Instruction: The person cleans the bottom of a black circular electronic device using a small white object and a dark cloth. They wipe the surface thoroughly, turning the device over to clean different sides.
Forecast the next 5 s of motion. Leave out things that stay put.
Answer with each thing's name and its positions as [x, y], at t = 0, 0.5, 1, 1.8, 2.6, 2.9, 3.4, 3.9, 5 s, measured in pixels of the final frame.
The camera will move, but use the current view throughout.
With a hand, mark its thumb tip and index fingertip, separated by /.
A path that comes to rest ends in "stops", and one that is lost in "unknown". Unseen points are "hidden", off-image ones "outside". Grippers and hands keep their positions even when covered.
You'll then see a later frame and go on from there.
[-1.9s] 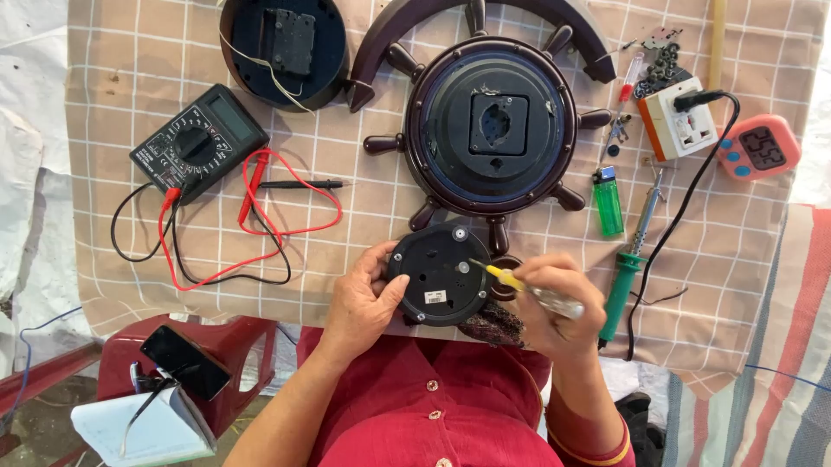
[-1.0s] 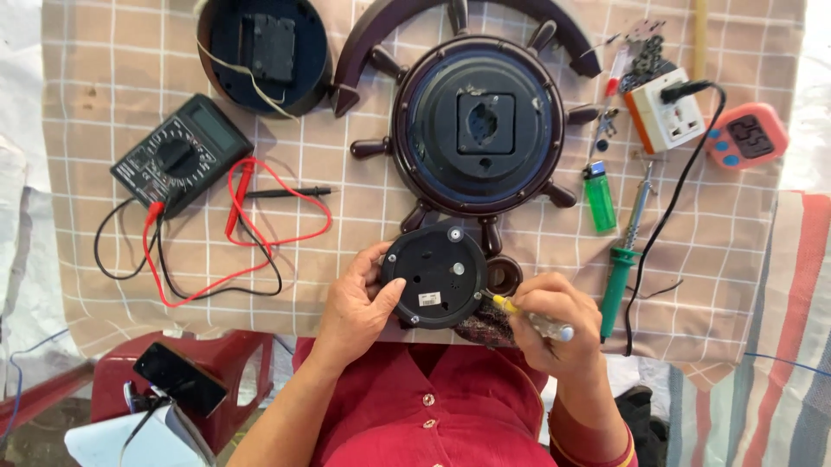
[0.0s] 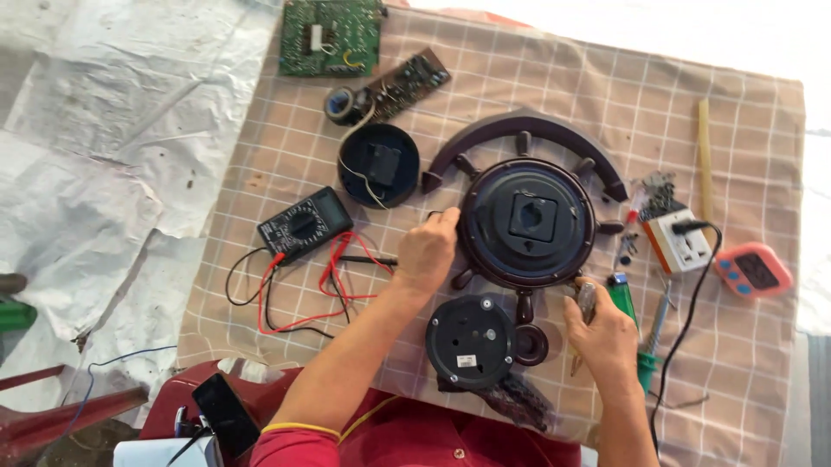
black round device: [470, 341] [470, 341] [474, 351] [446, 336] [495, 312] [504, 315] [505, 314] [504, 313] [517, 287]
yellow and clear screwdriver: [583, 311] [613, 324] [576, 358] [532, 341] [647, 302] [687, 297] [606, 323] [586, 322] hidden
ship wheel clock frame: [527, 222] [537, 204] [537, 204] [537, 204] [552, 170] stops
left hand: [448, 229]/[452, 214] [440, 252]/[438, 241] [440, 321]/[447, 309] [426, 313]/[430, 301] [469, 300]/[475, 288] [479, 294]/[481, 282] [481, 286]/[480, 270] [481, 285]/[482, 271] [590, 321]/[615, 314]
right hand: [569, 302]/[583, 282] [617, 313]/[615, 297] [568, 358]/[588, 327] [518, 352]/[531, 312] [629, 286]/[647, 273] [673, 280]/[687, 265] [584, 311]/[587, 298] [561, 304]/[564, 303] [557, 317]/[563, 309]

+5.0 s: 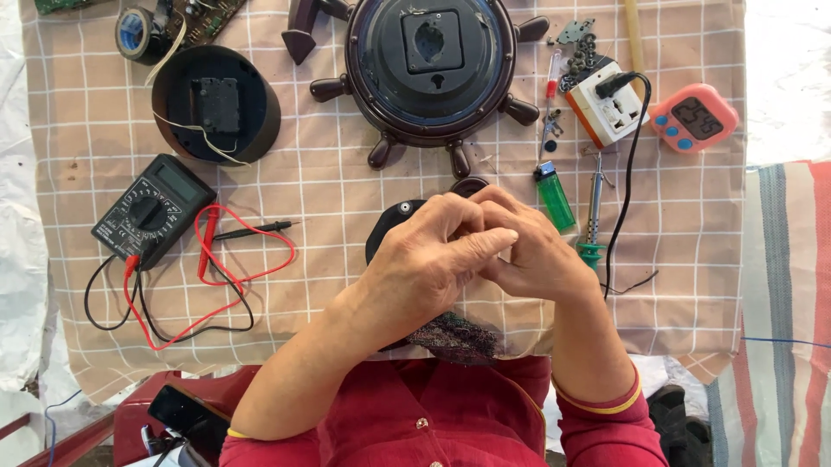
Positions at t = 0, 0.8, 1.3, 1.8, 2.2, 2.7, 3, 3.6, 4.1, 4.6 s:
black round device: [396, 233] [396, 233] [396, 233] [396, 233] [396, 233] [396, 233] [396, 233] [417, 249] [416, 249] [416, 241]
yellow and clear screwdriver: hidden hidden hidden [486, 250] hidden hidden hidden [465, 277] [440, 280] [440, 281]
left hand: [488, 248]/[513, 233] [489, 252]/[513, 247] [493, 250]/[517, 243] [498, 254]/[508, 235] [492, 255]/[502, 237] [486, 253]/[503, 236] [489, 251]/[500, 242] [373, 251]/[368, 226] [368, 246]/[362, 222] [380, 269]/[373, 236]
right hand: [463, 246]/[467, 235] [463, 250]/[476, 233] [468, 254]/[467, 241] [469, 256]/[461, 239] [471, 249]/[453, 228] [466, 249]/[459, 240] [464, 252]/[453, 235] [458, 291]/[440, 283] [434, 293]/[413, 284] [431, 292]/[411, 285]

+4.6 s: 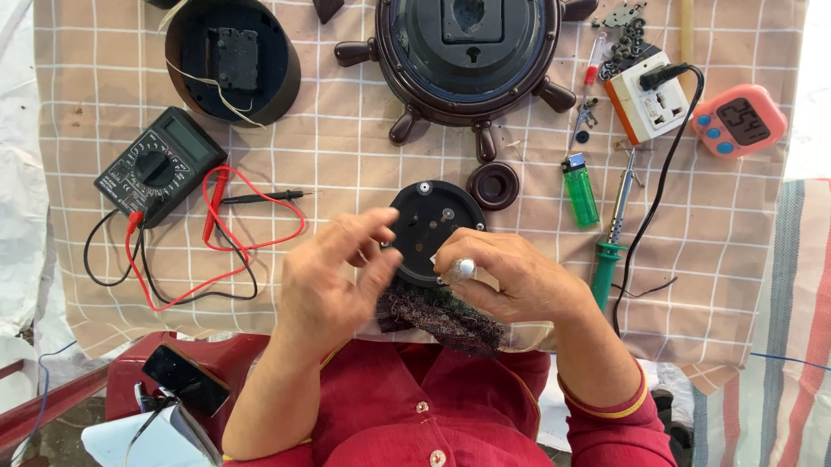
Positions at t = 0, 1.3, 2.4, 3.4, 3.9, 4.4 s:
yellow and clear screwdriver: [460, 270] hidden hidden hidden [496, 279] [411, 247]
left hand: [400, 251]/[395, 216] [454, 289]/[467, 276] [475, 284]/[480, 246] [557, 326]/[637, 372] [428, 338]/[436, 327] [376, 213]/[382, 195]

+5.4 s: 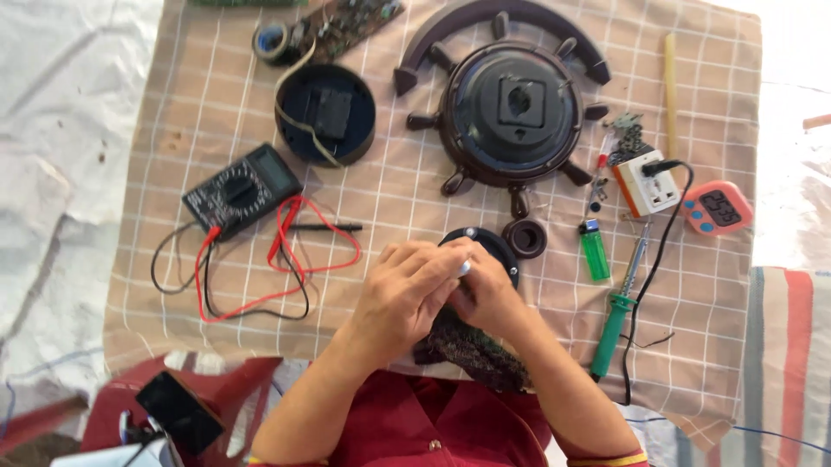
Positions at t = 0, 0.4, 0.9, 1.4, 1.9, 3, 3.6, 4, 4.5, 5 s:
black round device: [483, 254] [483, 254] [483, 254] [483, 254] [483, 254] [473, 266] [457, 248] [452, 241] [455, 234] [455, 234]
yellow and clear screwdriver: [464, 267] [457, 276] [465, 276] [474, 276] [472, 280] [452, 288] [474, 233] [439, 255] [429, 250] [446, 247]
dark knitted cloth: [470, 349] [470, 349] [470, 349] [446, 341] [708, 312] [682, 304] stops
left hand: [464, 281]/[471, 256] [465, 282]/[472, 266] [474, 286]/[486, 269] [476, 286]/[486, 272] [469, 287]/[477, 271] [437, 299]/[436, 275] [434, 270]/[428, 253] [424, 278]/[409, 247] [435, 254]/[439, 242] [434, 259]/[452, 242]
right hand: [439, 277]/[444, 273] [448, 280]/[437, 267] [455, 285]/[445, 264] [479, 353]/[470, 351] [712, 343]/[718, 329] [432, 284]/[433, 276] [473, 240]/[468, 221] [425, 262]/[424, 250] [425, 255]/[416, 223] [445, 244]/[429, 223]

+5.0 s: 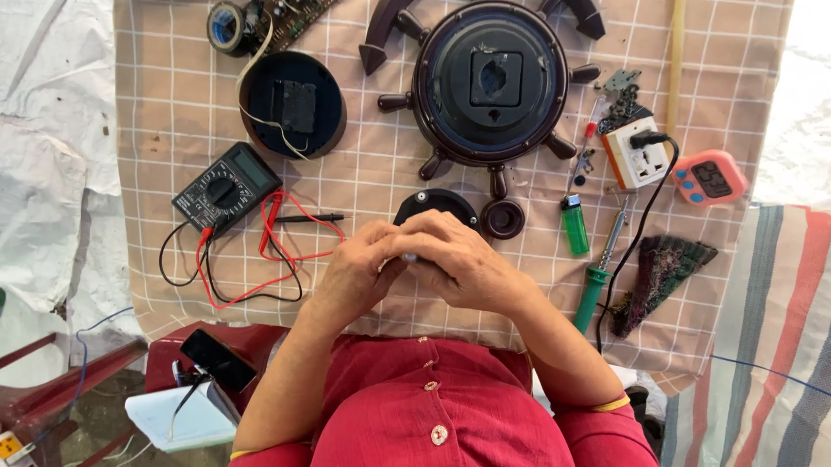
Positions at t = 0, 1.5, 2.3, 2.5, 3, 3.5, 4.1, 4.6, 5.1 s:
yellow and clear screwdriver: [409, 257] [397, 268] hidden hidden hidden hidden hidden [405, 260] [410, 207]
left hand: [406, 257]/[420, 244] [379, 284]/[359, 253] [404, 272]/[417, 260] [414, 270]/[423, 253] [413, 264]/[420, 252] [415, 259]/[428, 250] [421, 264]/[425, 249] [411, 259]/[414, 240] [407, 210]/[410, 188]
right hand: [400, 266]/[385, 245] [373, 280]/[387, 260] [391, 271]/[384, 252] [395, 271]/[395, 252] [393, 268]/[393, 249] [401, 259]/[398, 248] [401, 257]/[408, 256] [400, 257]/[401, 253] [497, 229]/[490, 224]

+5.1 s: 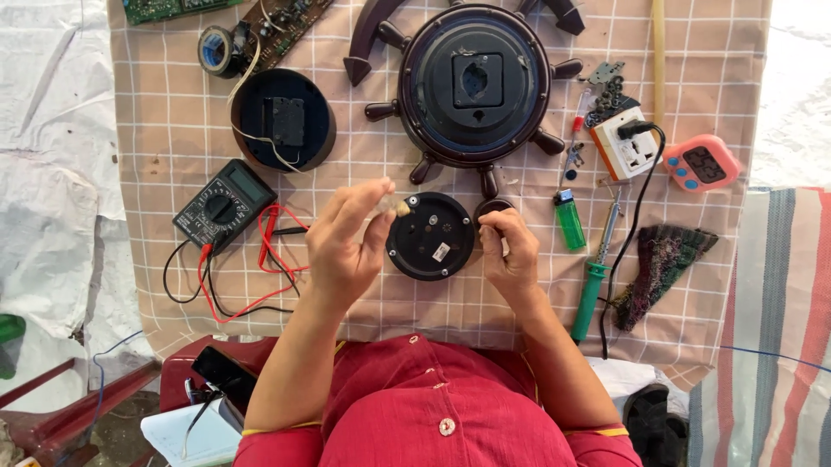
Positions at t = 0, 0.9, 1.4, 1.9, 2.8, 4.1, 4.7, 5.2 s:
yellow and clear screwdriver: [392, 206] [422, 203] [420, 203] [424, 200] [467, 223] hidden hidden hidden
left hand: [390, 210]/[390, 187] [423, 212]/[424, 196] [421, 209]/[427, 192] [418, 206]/[431, 190] [464, 226]/[470, 210] [500, 239]/[522, 231] [501, 242]/[518, 231] [499, 244]/[512, 234]
right hand: [487, 224]/[479, 220] [484, 225]/[473, 226] [482, 225]/[471, 226] [482, 225]/[472, 226] [498, 221]/[487, 222] [479, 236]/[473, 220] [480, 239]/[472, 221] [480, 243]/[474, 218]

